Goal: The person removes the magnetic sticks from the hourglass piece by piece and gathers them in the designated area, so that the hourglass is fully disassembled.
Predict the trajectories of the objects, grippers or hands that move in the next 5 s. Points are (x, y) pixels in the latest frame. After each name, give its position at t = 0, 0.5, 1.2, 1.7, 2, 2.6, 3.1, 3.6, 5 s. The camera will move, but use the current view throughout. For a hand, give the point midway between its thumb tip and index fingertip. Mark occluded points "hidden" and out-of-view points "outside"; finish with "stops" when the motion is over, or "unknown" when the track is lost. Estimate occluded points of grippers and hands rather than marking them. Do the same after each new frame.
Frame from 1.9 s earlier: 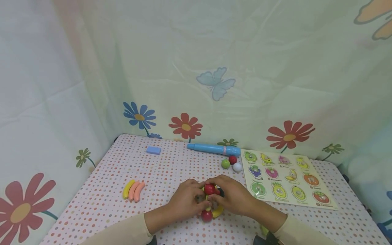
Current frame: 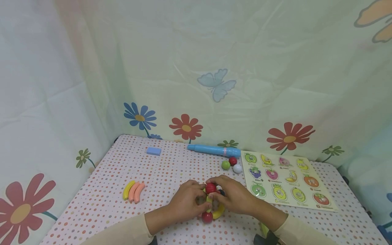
red magnetic ball: (211, 188) (212, 187) (216, 178) (220, 163) (219, 158) (215, 159) stops
left hand: (218, 204) (218, 205) (218, 204) (217, 205) (216, 204) (214, 205) (211, 206) (210, 207) (209, 213)
right hand: (216, 190) (216, 188) (222, 179) (228, 164) (227, 158) (224, 159) (225, 158) (229, 172) (223, 187)

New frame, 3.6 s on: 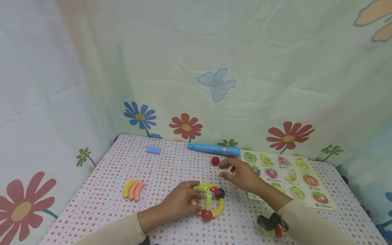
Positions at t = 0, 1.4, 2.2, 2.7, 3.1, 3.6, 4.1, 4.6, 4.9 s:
red magnetic stick: (216, 191) (215, 186) (215, 186) (220, 178) (244, 179) (273, 191) (282, 213) (282, 224) (282, 224)
right hand: (228, 171) (223, 186) (221, 188) (227, 179) (250, 180) (278, 194) (286, 216) (285, 225) (284, 226)

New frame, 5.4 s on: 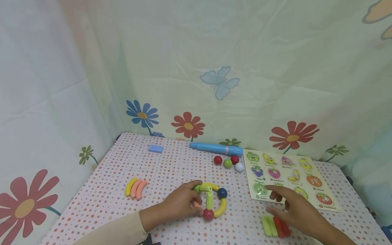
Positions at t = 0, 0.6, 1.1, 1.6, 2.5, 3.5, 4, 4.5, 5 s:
light green magnetic stick: (209, 200) (209, 200) (210, 200) (209, 200) (212, 201) (275, 203) (290, 217) (290, 224) (293, 231)
right hand: (273, 200) (225, 201) (217, 203) (216, 202) (218, 202) (280, 204) (295, 220) (295, 229) (285, 209)

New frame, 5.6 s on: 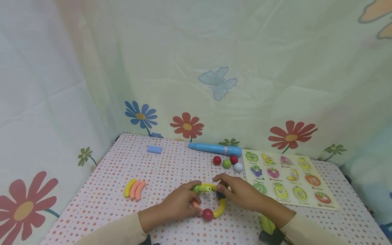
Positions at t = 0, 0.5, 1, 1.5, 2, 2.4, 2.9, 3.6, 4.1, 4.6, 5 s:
light green magnetic stick: (205, 189) (202, 189) (200, 192) (201, 195) (214, 194) (235, 196) (259, 200) (288, 212) (297, 221) (296, 225) (298, 232)
right hand: (224, 184) (212, 187) (209, 194) (208, 198) (221, 198) (241, 199) (264, 203) (293, 213) (301, 224) (300, 228) (275, 206)

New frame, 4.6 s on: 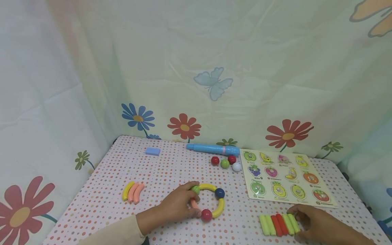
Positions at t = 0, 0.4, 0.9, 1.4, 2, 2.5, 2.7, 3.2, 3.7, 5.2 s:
green magnetic ball: (195, 190) (195, 190) (195, 190) (195, 190) (195, 190) (195, 190) (196, 189) (195, 189) (193, 178) (195, 157)
left hand: (209, 209) (209, 211) (209, 211) (209, 211) (208, 212) (208, 207) (206, 199) (206, 191) (203, 178) (202, 156)
right hand: (299, 226) (274, 205) (228, 202) (213, 200) (214, 201) (215, 200) (215, 201) (215, 200) (215, 200) (220, 203)

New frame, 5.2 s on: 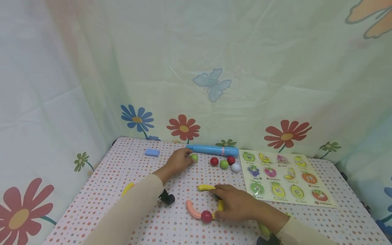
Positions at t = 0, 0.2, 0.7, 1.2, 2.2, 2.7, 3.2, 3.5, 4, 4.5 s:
pink curved magnetic stick: (192, 211) (192, 211) (190, 200) (192, 200) (187, 194) (171, 194) (155, 196) (146, 195) (143, 195) hidden
left hand: (202, 156) (199, 157) (200, 178) (203, 201) (198, 194) (182, 194) (166, 197) (158, 194) (154, 195) (178, 196)

